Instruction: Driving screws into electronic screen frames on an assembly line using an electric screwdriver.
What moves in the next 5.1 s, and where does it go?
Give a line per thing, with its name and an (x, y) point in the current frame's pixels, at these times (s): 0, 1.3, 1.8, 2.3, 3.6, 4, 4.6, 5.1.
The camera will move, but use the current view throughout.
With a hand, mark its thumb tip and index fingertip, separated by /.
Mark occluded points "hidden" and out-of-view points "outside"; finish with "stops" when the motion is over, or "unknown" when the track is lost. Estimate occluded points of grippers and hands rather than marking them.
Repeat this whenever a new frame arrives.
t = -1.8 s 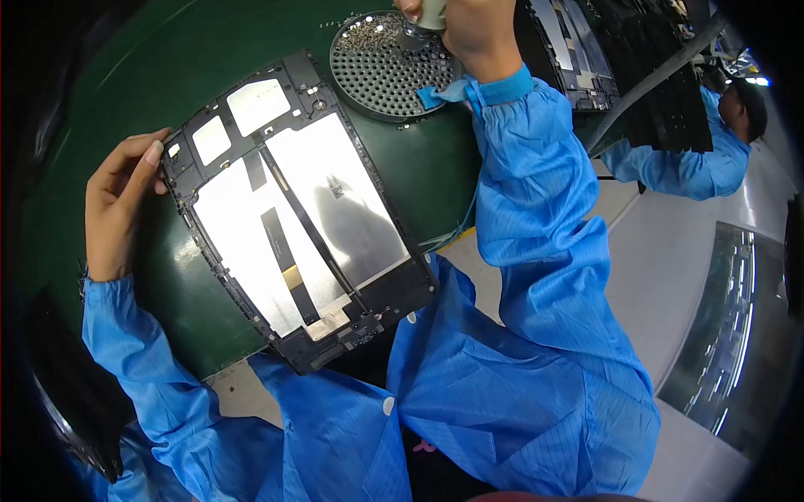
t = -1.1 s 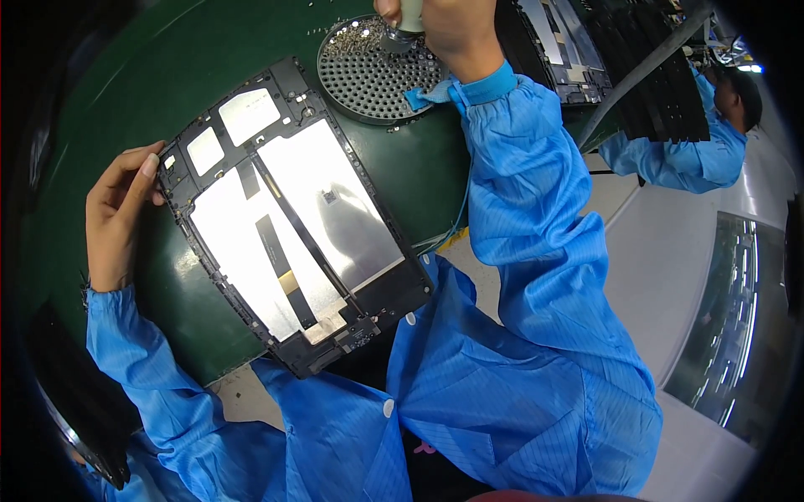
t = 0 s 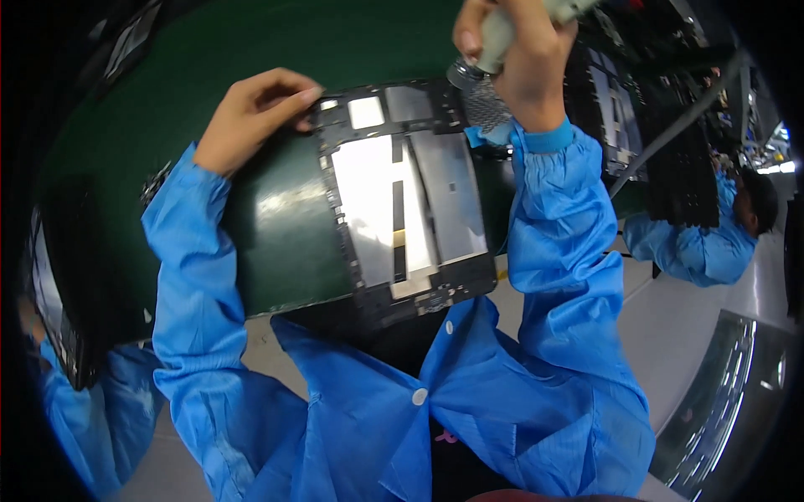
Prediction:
pale green electric screwdriver: (498, 35) (321, 58) (317, 59) (315, 57) (307, 6) (310, 36) (305, 41) (301, 42)
black screen frame with silver backing: (404, 201) (315, 214) (307, 220) (323, 214) (397, 222) (397, 231) stops
left hand: (311, 96)/(317, 93) (312, 94)/(321, 88) (307, 93)/(317, 88) (310, 93)/(320, 88) (297, 101)/(304, 103) (304, 98)/(310, 95) stops
right hand: outside outside/(279, 4) outside/(273, 3) outside/(269, 17) outside/(250, 4) outside outside/(268, 6) outside

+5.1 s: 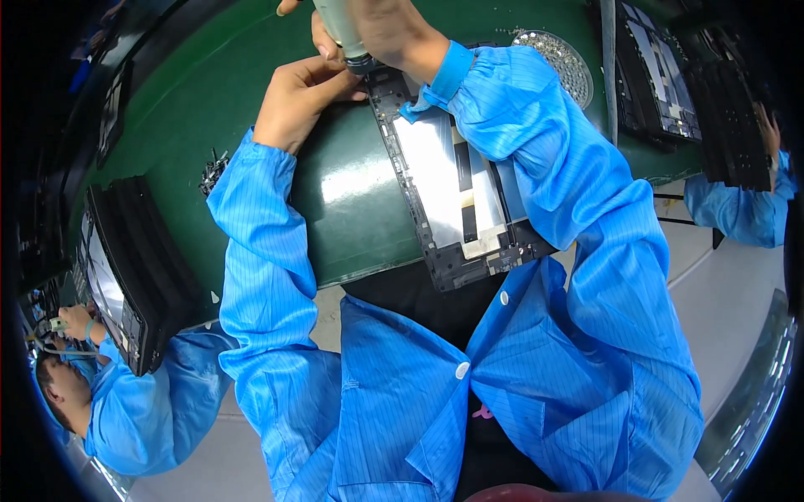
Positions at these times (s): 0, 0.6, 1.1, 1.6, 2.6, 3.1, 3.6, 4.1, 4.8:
pale green electric screwdriver: (339, 21) (356, 58) (357, 58) (364, 52) outside outside outside outside outside
black screen frame with silver backing: (455, 179) (456, 181) (456, 180) (459, 181) (306, 7) outside (201, 23) stops
black screen frame with silver backing: hidden hidden hidden hidden outside outside outside (343, 49) (436, 149)
left hand: (353, 75)/(357, 69) (348, 71)/(354, 66) (350, 72)/(356, 68) (354, 71)/(360, 64) (323, 90)/(300, 50) outside outside (260, 86)/(242, 66) (366, 170)/(334, 146)
right hand: outside (268, 1)/(282, 12) (273, 2)/(294, 17) outside/(310, 15) outside outside outside outside outside

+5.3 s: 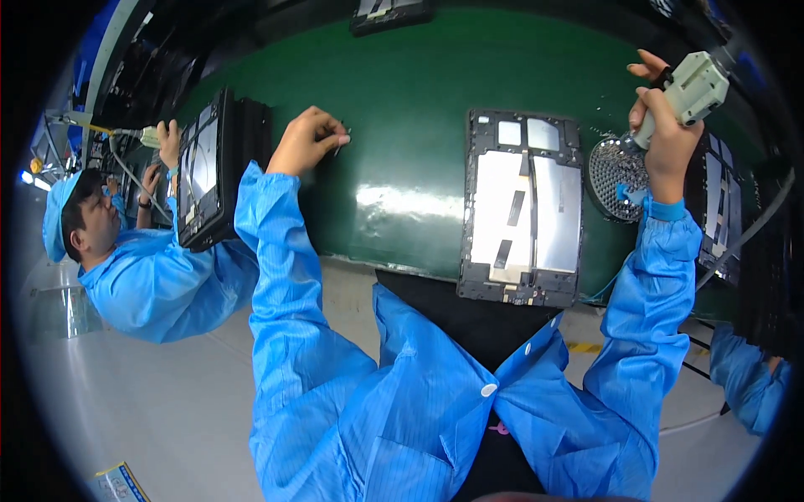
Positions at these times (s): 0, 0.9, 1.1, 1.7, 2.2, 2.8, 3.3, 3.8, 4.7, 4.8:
pale green electric screwdriver: (686, 93) (680, 93) (667, 109) (636, 143) (632, 159) (653, 164) (652, 171) (652, 167) (556, 97) (508, 83)
small thin metal bracket: hidden hidden (471, 91) (477, 109) hidden hidden hidden hidden hidden hidden
left hand: (345, 141)/(341, 132) (434, 85)/(434, 80) (460, 90)/(466, 86) (466, 106)/(466, 102) (469, 115)/(471, 108) (463, 115)/(465, 110) (462, 113)/(464, 107) (462, 114)/(464, 108) (472, 114)/(475, 108) (477, 117)/(481, 112)
right hand: (648, 88)/(641, 55) (638, 85)/(635, 62) (638, 94)/(637, 64) (645, 91)/(637, 62) (644, 87)/(635, 71) (657, 116)/(647, 116) (659, 120)/(649, 122) (659, 123)/(649, 124) (544, 37)/(538, 42) (484, 27)/(480, 32)

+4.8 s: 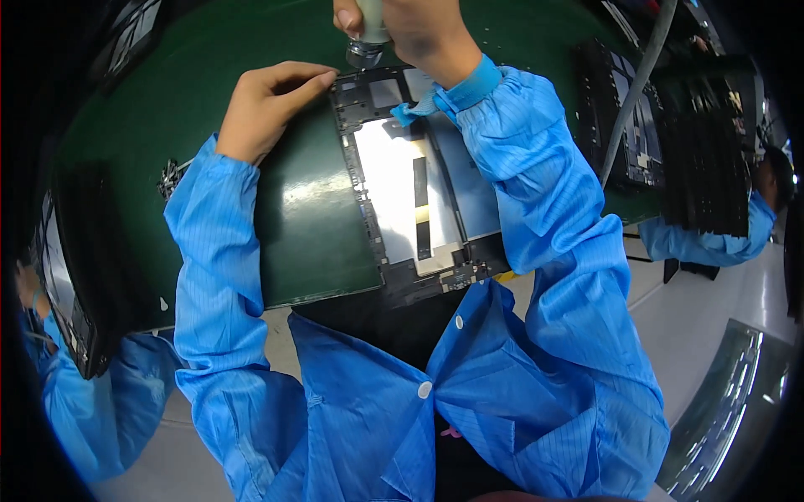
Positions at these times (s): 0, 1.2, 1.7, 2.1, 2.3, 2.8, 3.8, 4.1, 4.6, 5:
pale green electric screwdriver: (371, 21) (340, 46) (328, 54) (328, 54) (321, 64) outside (583, 18) (607, 37) (597, 39) (616, 35)
black screen frame with silver backing: (417, 182) (402, 189) (404, 193) (406, 191) (412, 194) (449, 206) outside stops
black screen frame with silver backing: hidden hidden hidden hidden hidden (616, 17) (616, 17) (602, 2) outside (402, 103)
left hand: (326, 80)/(330, 73) (331, 81)/(334, 71) (324, 84)/(326, 75) (324, 82)/(324, 74) (312, 78)/(315, 74) (439, 282)/(422, 205) outside outside outside (305, 91)/(280, 51)
right hand: outside outside outside/(277, 7) outside/(281, 9) outside/(268, 7) (258, 2)/(267, 3) (577, 28)/(596, 11) (592, 45)/(634, 31) (581, 45)/(620, 29) (584, 28)/(589, 27)

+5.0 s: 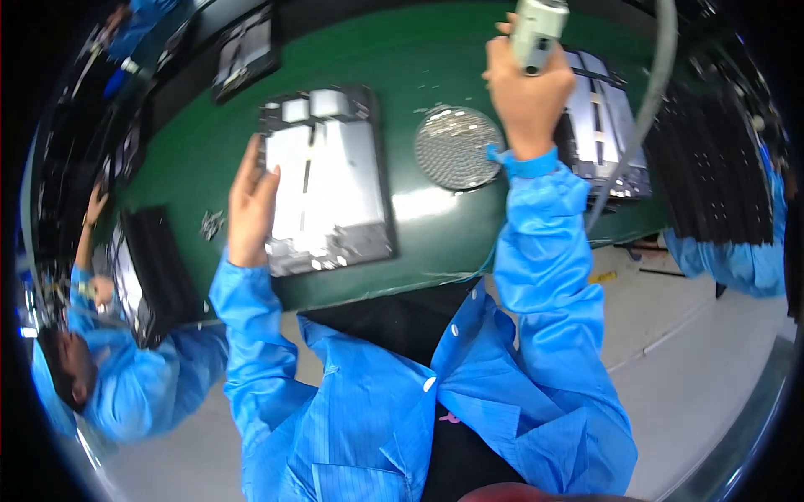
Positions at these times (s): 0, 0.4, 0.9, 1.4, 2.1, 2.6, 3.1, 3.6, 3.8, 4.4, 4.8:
pale green electric screwdriver: (536, 33) (537, 39) (540, 39) (495, 70) (457, 114) (489, 114) (479, 117) (494, 103) (504, 90) (286, 148) (279, 158)
black screen frame with silver backing: (323, 179) (362, 229) (362, 229) (362, 229) (362, 229) (365, 224) (365, 223) (367, 225) (363, 226) (349, 247) (336, 251)
small thin metal bracket: hidden hidden (227, 215) (283, 168) hidden hidden hidden hidden hidden (320, 164) hidden
left hand: (278, 170)/(260, 138) (294, 218)/(271, 202) (224, 224)/(217, 217) (273, 178)/(274, 170) (287, 159)/(291, 149) (284, 163)/(294, 153) (280, 161)/(289, 154) (283, 163)/(292, 154) (286, 162)/(295, 151) (305, 170)/(313, 161) (307, 165)/(316, 158)
right hand: (494, 41)/(505, 37) (489, 38)/(492, 22) (490, 37)/(493, 25) (445, 56)/(444, 43) (423, 64)/(423, 60) (467, 71)/(459, 66) (462, 72)/(453, 78) (458, 69)/(455, 67) (459, 74)/(456, 69) (241, 113)/(248, 114) (234, 114)/(240, 124)

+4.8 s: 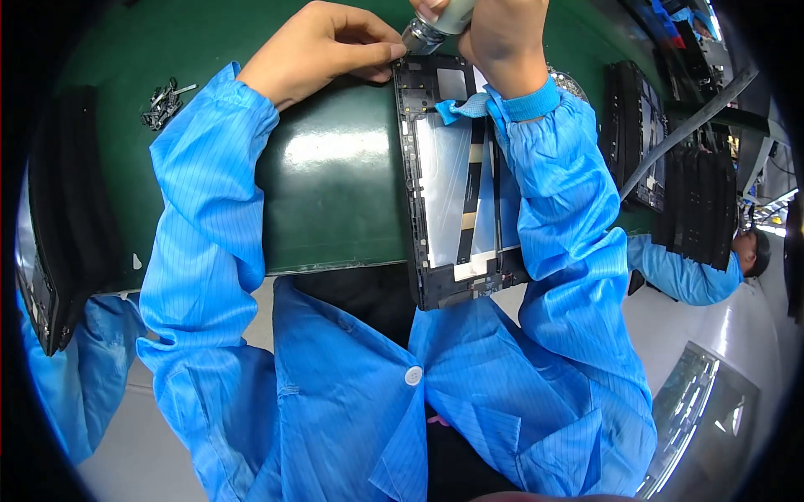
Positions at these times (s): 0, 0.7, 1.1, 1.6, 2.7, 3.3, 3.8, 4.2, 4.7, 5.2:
pale green electric screwdriver: (450, 15) (439, 20) (437, 20) (432, 15) (720, 201) (713, 206) (727, 237) (714, 184) (660, 55) (658, 64)
black screen frame with silver backing: (464, 182) (466, 182) (460, 183) (448, 183) outside outside stops
black screen frame with silver backing: (648, 141) (648, 141) (648, 141) (648, 141) (648, 141) (631, 123) (666, 134) (483, 47) (434, 157) (424, 158)
left hand: (387, 50)/(389, 49) (386, 49)/(384, 50) (382, 51)/(382, 51) (388, 52)/(386, 51) outside (616, 74)/(578, 41) (666, 64)/(643, 40) outside (375, 63)/(316, 31) (175, 93)/(163, 101)
right hand: outside outside outside outside (705, 178)/(711, 159) (696, 194)/(707, 175) (710, 220)/(718, 202) (687, 164)/(694, 139) (616, 34)/(609, 7) (612, 42)/(609, 15)

